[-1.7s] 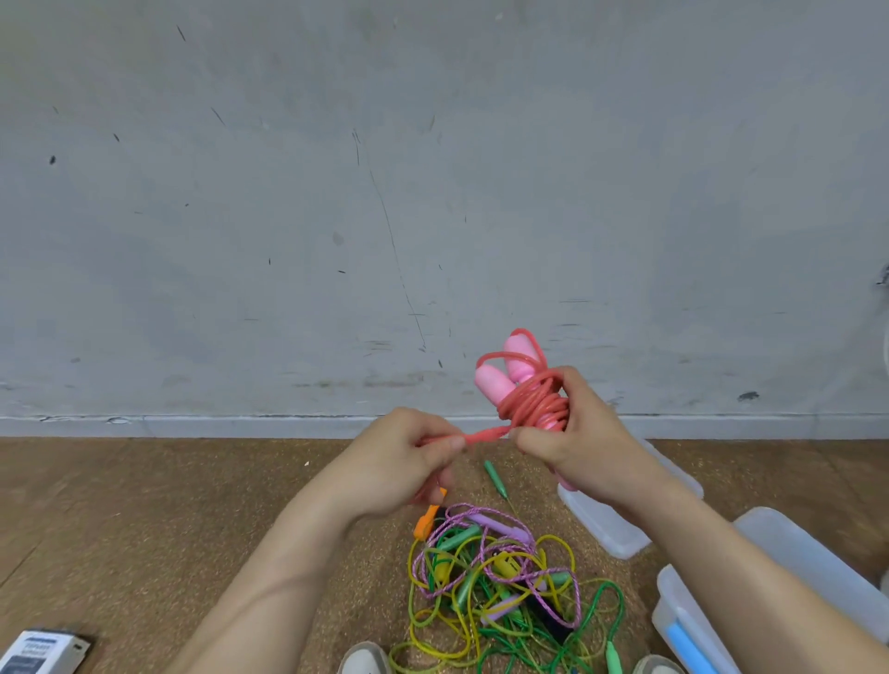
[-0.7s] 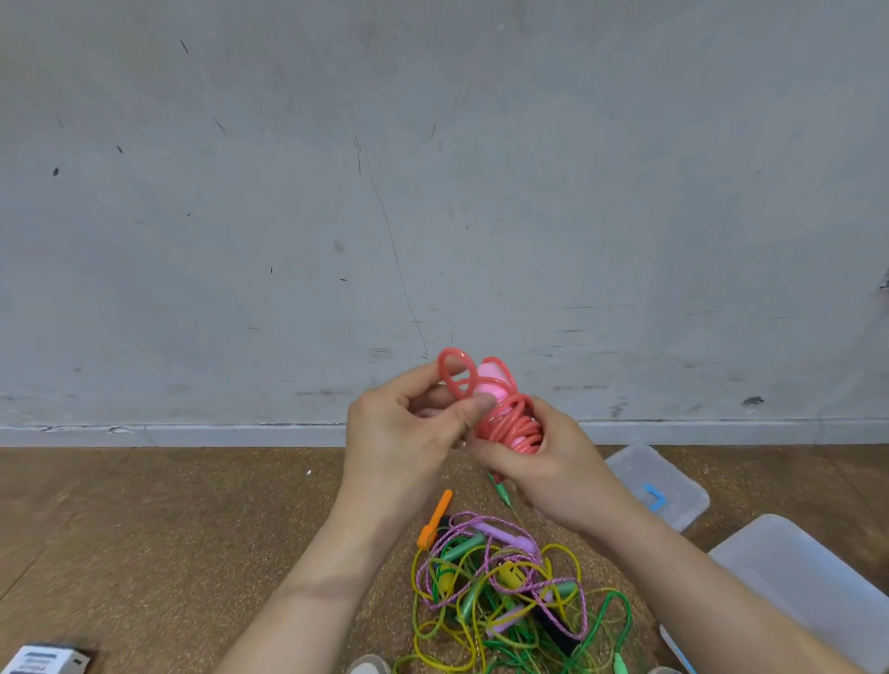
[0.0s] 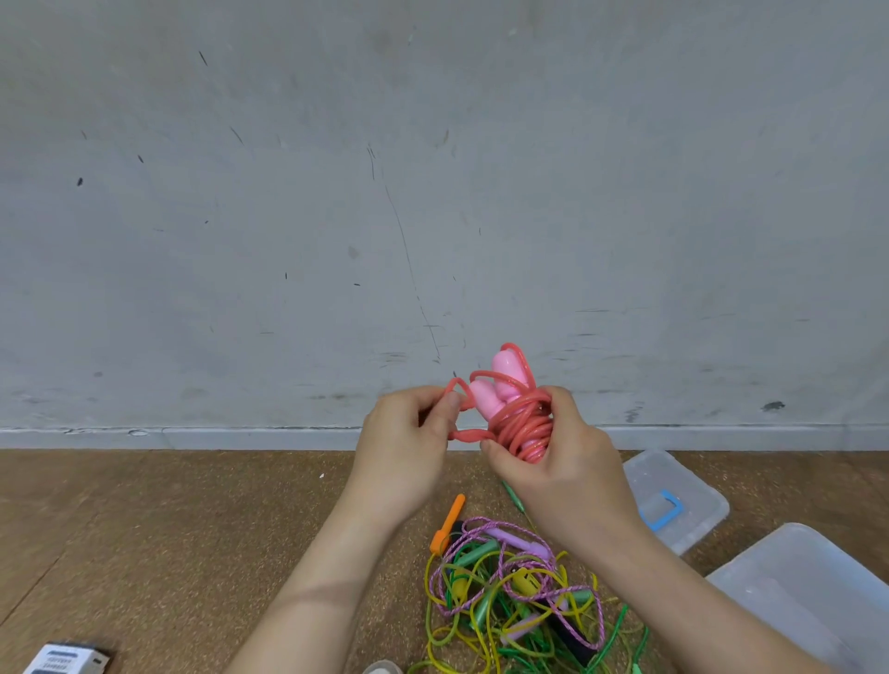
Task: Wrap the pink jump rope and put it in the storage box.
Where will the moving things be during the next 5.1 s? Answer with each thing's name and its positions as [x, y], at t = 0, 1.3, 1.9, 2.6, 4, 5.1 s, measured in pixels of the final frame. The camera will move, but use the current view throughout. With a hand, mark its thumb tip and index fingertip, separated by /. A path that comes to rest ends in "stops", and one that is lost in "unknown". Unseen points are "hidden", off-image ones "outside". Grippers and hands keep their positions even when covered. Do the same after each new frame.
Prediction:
pink jump rope: [520, 417] [499, 445] [509, 438] [517, 435] [504, 456] [519, 421]
left hand: [453, 389]/[473, 404] [461, 422]/[439, 448] [468, 400]/[454, 449] [474, 412]/[466, 425] [441, 377]/[441, 387] [470, 367]/[489, 428]
right hand: [482, 438]/[521, 408] [466, 473]/[501, 420] [471, 472]/[500, 427] [482, 466]/[508, 425] [508, 448]/[476, 499] [535, 389]/[505, 449]

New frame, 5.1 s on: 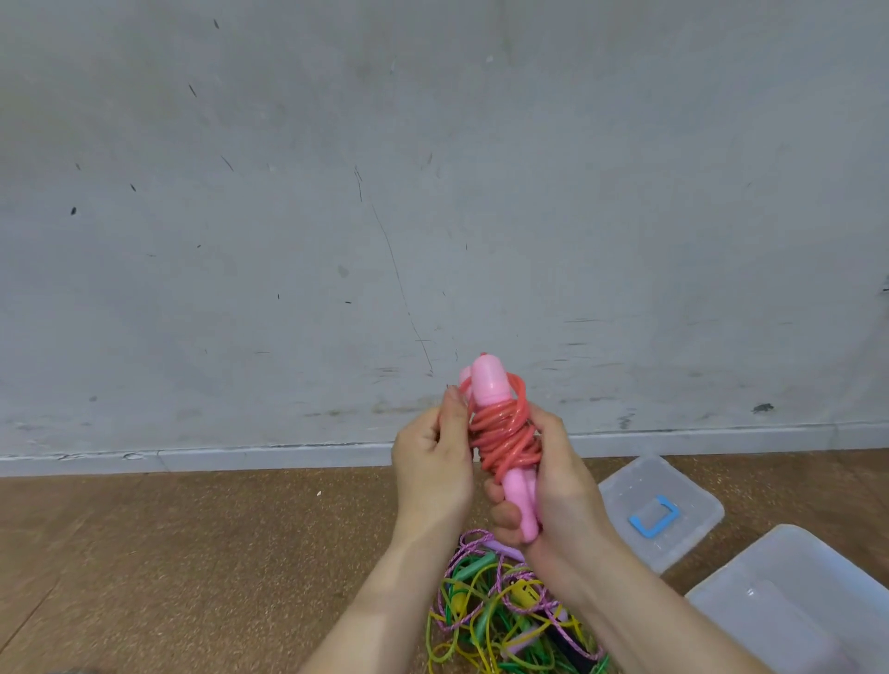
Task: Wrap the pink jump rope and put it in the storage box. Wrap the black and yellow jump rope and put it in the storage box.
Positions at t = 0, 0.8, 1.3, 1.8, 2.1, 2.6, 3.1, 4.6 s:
pink jump rope: [503, 435] [488, 481] [584, 520] [797, 577] [792, 626] [734, 671] [748, 656] outside
black and yellow jump rope with pink-purple cord: [532, 603] [532, 603] [532, 603] [532, 603] [532, 603] [532, 603] [554, 613] [513, 517]
yellow jump rope with orange handles: [441, 545] [441, 545] [441, 545] [441, 545] [441, 545] [441, 545] [441, 545] [465, 553]
left hand: [454, 384]/[474, 443] [482, 425]/[477, 418] [556, 442]/[538, 439] [691, 570]/[690, 551] [719, 634]/[706, 594] [709, 617]/[705, 591] [584, 565]/[590, 550] [544, 464]/[536, 451]
right hand: [517, 403]/[488, 464] [530, 408]/[518, 443] [617, 497]/[614, 532] [826, 583]/[816, 569] [807, 626]/[823, 633] outside [717, 606]/[745, 636] [512, 347]/[502, 354]

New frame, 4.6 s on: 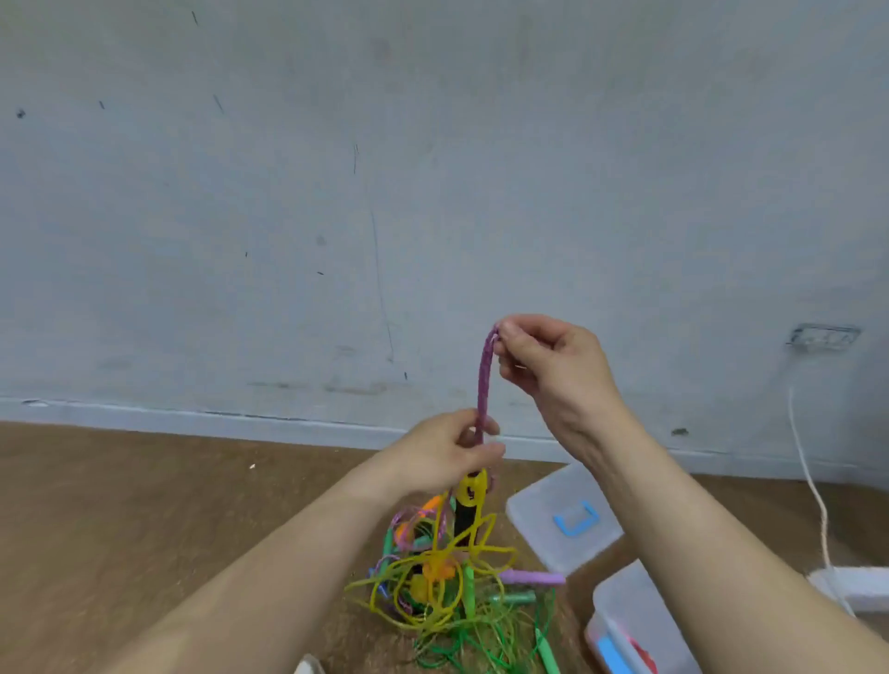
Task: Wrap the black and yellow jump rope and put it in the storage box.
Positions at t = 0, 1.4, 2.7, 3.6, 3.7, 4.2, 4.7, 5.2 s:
black and yellow jump rope with pink-purple cord: [471, 491] [402, 427] [371, 451] [381, 416] [356, 435] [368, 469] [370, 449] [383, 457]
yellow jump rope with orange handles: [424, 518] [374, 572] [459, 505] [473, 403] [478, 389] [453, 442] [480, 411] [491, 390]
jump rope with lilac handles: [528, 578] [528, 578] [472, 584] [438, 568] [497, 559] [475, 539] [455, 512] [476, 505]
green jump rope: [472, 611] [479, 592] [465, 545] [481, 551] [492, 551] [472, 555] [488, 566] [522, 581]
left hand: [506, 445]/[498, 434] [375, 301]/[402, 325] [436, 429]/[453, 414] [393, 294]/[409, 328] [408, 325]/[409, 357] [465, 421]/[457, 374] [410, 362]/[423, 372] [425, 382]/[437, 386]
right hand: [499, 331]/[491, 335] [409, 491]/[407, 506] [514, 306]/[493, 317] [446, 448]/[454, 391] [449, 430]/[455, 372] [455, 382]/[443, 376] [540, 359]/[511, 377] [545, 357]/[528, 357]

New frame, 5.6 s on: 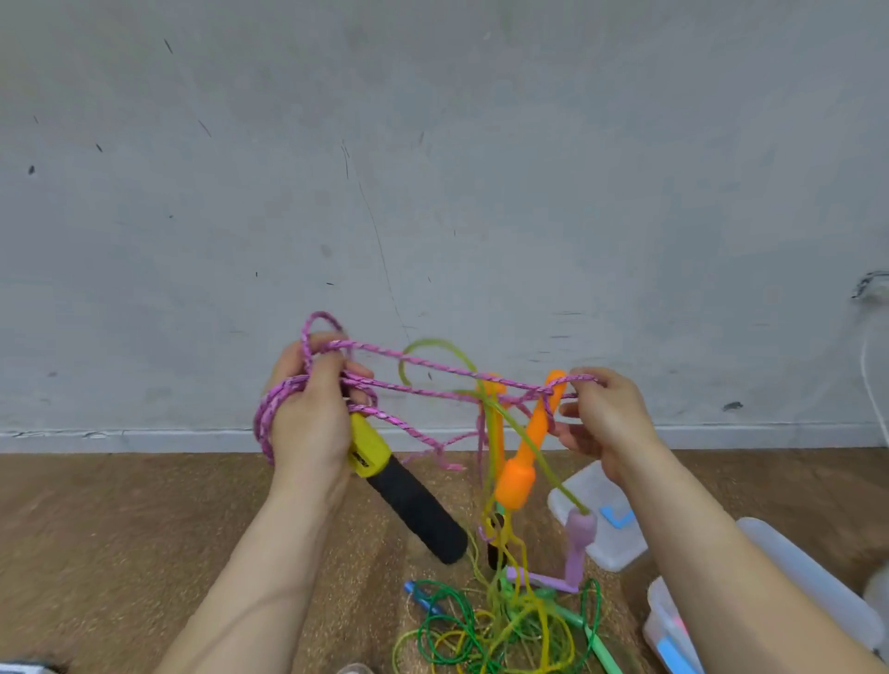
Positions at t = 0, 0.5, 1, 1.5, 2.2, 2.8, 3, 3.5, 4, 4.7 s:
black and yellow jump rope with pink-purple cord: [378, 445] [342, 458] [338, 484] [328, 466] [420, 503] [432, 503] [430, 481] [413, 482] [379, 460] [390, 515]
yellow jump rope with orange handles: [526, 452] [475, 580] [501, 479] [474, 453] [499, 590] [556, 581] [526, 555] [475, 553] [382, 533] [413, 576]
jump rope with lilac handles: [578, 545] [509, 545] [476, 586] outside stops
left hand: [333, 354]/[344, 342] [364, 361]/[360, 379] [365, 406]/[362, 427] [300, 382]/[306, 393] [417, 465]/[423, 460] [490, 416]/[496, 436] [442, 365]/[459, 379] [422, 339]/[447, 355] [351, 317]/[376, 324] [447, 400]/[451, 429]
right hand: [573, 378]/[556, 376] [579, 362]/[582, 391] [523, 336]/[513, 379] [594, 353]/[584, 331] [528, 355]/[498, 300] [571, 315]/[547, 273] [520, 435]/[506, 429] [452, 533]/[469, 526] [399, 528]/[426, 561] [426, 571]/[434, 566]

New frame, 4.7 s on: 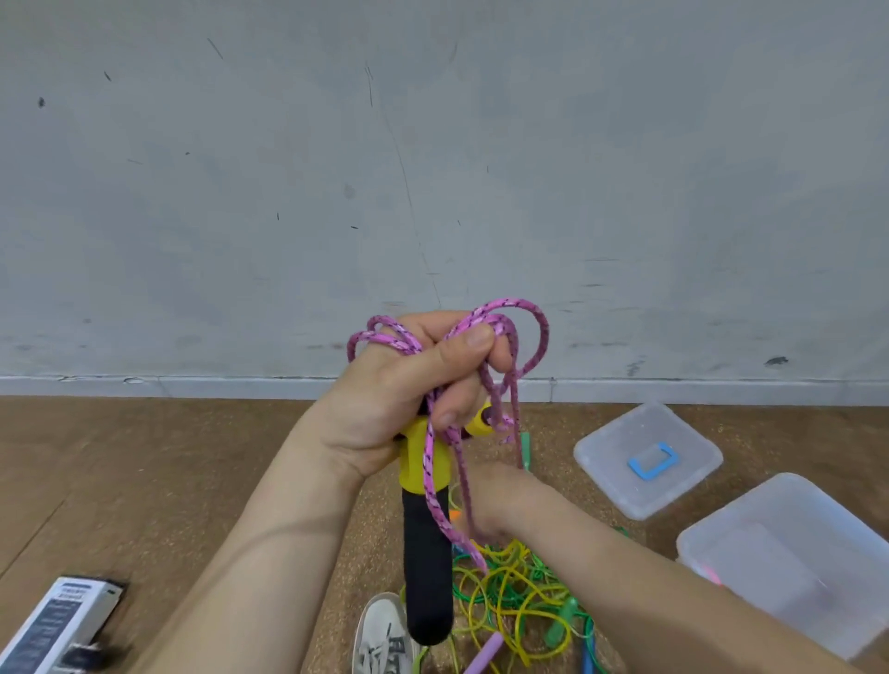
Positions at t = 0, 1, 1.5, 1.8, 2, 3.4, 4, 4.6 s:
black and yellow jump rope with pink-purple cord: [429, 459] [400, 417] [388, 411] [397, 399] [418, 384] [434, 378] [432, 392] [438, 410]
yellow jump rope with orange handles: [457, 518] [632, 588] stops
left hand: [502, 334]/[507, 365] [384, 257]/[412, 270] [362, 242]/[383, 247] [337, 248]/[386, 248] [374, 292]/[392, 319] [426, 296]/[429, 328] [448, 297]/[446, 313] [451, 302]/[456, 352]
right hand: [461, 514]/[467, 510] [418, 445]/[429, 411] [397, 491]/[402, 470] [447, 431]/[440, 395] [498, 344]/[477, 346] [518, 303]/[468, 345] [501, 343]/[471, 366] [437, 380]/[435, 388]

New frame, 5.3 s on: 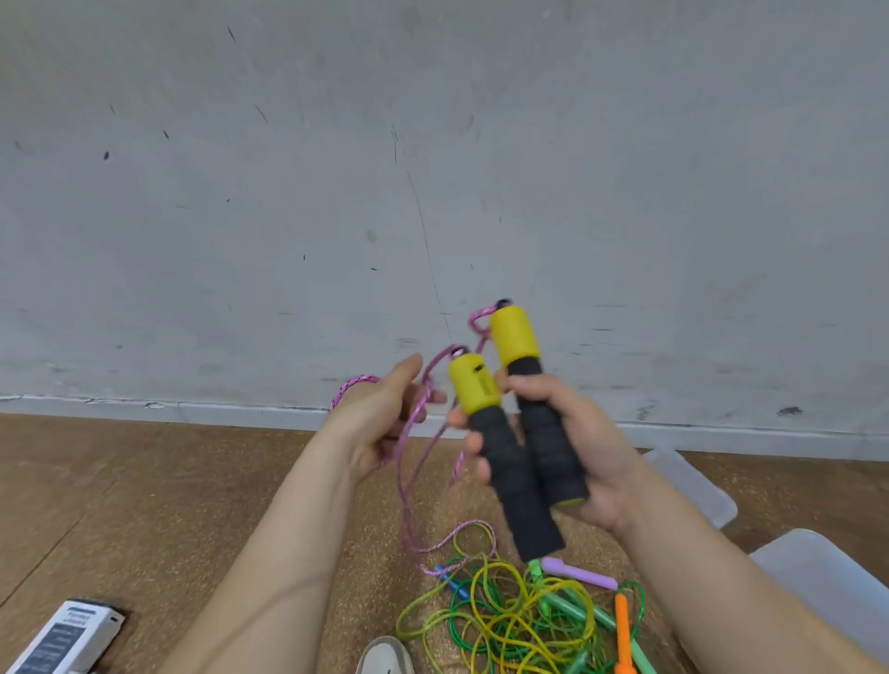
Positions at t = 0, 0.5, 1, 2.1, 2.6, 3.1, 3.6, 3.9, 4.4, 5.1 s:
black and yellow jump rope with pink-purple cord: [510, 410] [540, 401] [503, 420] [495, 455] [487, 438] [484, 453] [469, 442] [506, 394] [545, 381] [584, 400]
left hand: [419, 358]/[435, 400] [441, 378]/[446, 425] [481, 358]/[486, 380] [509, 352]/[524, 404] [485, 358]/[491, 358] [471, 341]/[493, 356] [430, 330]/[450, 362] [416, 315]/[438, 337] [507, 382]/[499, 398] [458, 433]/[466, 401]
right hand: [495, 383]/[469, 404] [527, 401]/[509, 377] [488, 440]/[483, 405] [494, 469]/[445, 483] [470, 479]/[442, 487] [481, 516]/[433, 528] [460, 487]/[423, 483] [506, 426]/[451, 426] [536, 432]/[535, 426] [589, 456]/[565, 452]

